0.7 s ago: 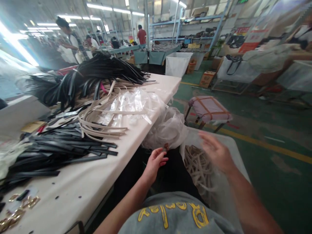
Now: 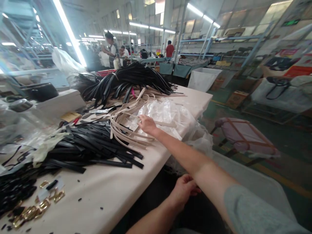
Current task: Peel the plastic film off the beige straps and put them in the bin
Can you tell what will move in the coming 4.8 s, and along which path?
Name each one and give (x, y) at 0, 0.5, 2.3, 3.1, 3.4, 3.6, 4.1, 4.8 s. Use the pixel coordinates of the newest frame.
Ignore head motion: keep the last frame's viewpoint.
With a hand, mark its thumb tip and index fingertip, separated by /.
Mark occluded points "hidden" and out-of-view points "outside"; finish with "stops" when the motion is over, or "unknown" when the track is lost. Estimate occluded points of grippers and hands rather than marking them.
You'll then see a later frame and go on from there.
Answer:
beige strap: (136, 117) (134, 112) (183, 131) (188, 126) (189, 131) (184, 133) (174, 132) (180, 155)
clear plastic film sleeve: hidden hidden (176, 129) (178, 131) (175, 148) (173, 152) (172, 154) (186, 171)
left hand: (200, 181)/(200, 180) (188, 166)/(192, 170) outside (189, 164)/(187, 168) (179, 157)/(172, 152) (164, 151)/(155, 144) (170, 161)/(168, 157) (196, 194)/(190, 187)
right hand: (138, 124)/(137, 119) (136, 113)/(135, 115) (179, 132)/(179, 134) (181, 129)/(181, 133) (182, 139)/(183, 143) (179, 142)/(180, 145) (174, 142)/(176, 148) (180, 165)/(184, 170)

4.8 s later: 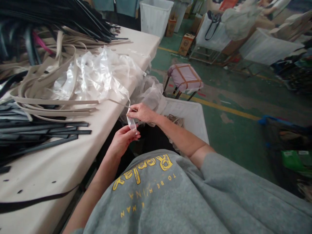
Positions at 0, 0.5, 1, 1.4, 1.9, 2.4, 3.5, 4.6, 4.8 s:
beige strap: (125, 106) (158, 120) (156, 132) (158, 135) (167, 137) (161, 140) (156, 135) (154, 132) (157, 132)
clear plastic film sleeve: (130, 117) (130, 110) (133, 109) (137, 110) (142, 126) (144, 138) (142, 133) (143, 130) (145, 130)
left hand: (138, 130)/(137, 127) (140, 119)/(139, 123) (143, 115)/(144, 119) (152, 122)/(150, 124) (164, 140)/(166, 142) (157, 142)/(159, 143) (153, 134)/(152, 137) (146, 130)/(145, 132) (144, 129)/(142, 131)
right hand: (124, 114)/(129, 117) (152, 126)/(158, 139) (150, 138)/(158, 148) (150, 136)/(157, 149) (169, 141)/(163, 135) (164, 140)/(156, 133) (159, 135)/(152, 127) (157, 135)/(152, 132) (168, 147)/(162, 138)

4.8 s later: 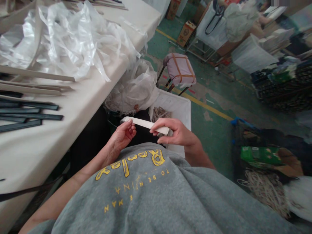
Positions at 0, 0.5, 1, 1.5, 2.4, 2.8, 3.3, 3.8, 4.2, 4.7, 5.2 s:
beige strap: (147, 125) (141, 123) (177, 136) (146, 145) (154, 125) (195, 106) hidden hidden hidden hidden hidden
clear plastic film sleeve: (134, 121) (131, 120) (162, 132) (143, 123) (152, 135) (175, 123) hidden hidden hidden hidden hidden
clear plastic film sleeve: hidden hidden hidden hidden hidden hidden hidden hidden (76, 58) (38, 44) (106, 102)
left hand: (132, 120)/(130, 122) (138, 124)/(137, 124) (121, 117)/(126, 113) (148, 131)/(148, 134) (156, 119)/(156, 125) (144, 122)/(143, 121) (143, 119)/(141, 117) (136, 111)/(137, 113) (138, 111)/(141, 113) (133, 107)/(137, 110) (115, 103)/(120, 103)
right hand: (158, 142)/(152, 132) (141, 125)/(136, 127) (233, 125)/(223, 130) (150, 96)/(150, 100) (169, 85)/(157, 94) (224, 82)/(203, 82) (192, 98)/(188, 97) (85, 67)/(80, 60) (72, 59)/(77, 60) (39, 46)/(45, 51) (125, 114)/(126, 122)

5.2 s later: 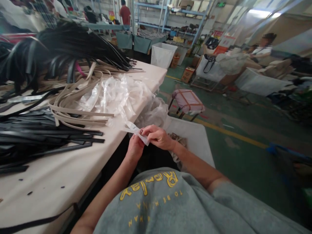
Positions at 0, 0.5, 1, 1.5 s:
left hand: (141, 130)/(143, 130) (141, 127)/(145, 129) (139, 122)/(142, 124) (141, 126)/(143, 126)
right hand: (148, 138)/(148, 144) (152, 149)/(153, 154) (160, 141)/(155, 141) (141, 138)/(142, 139)

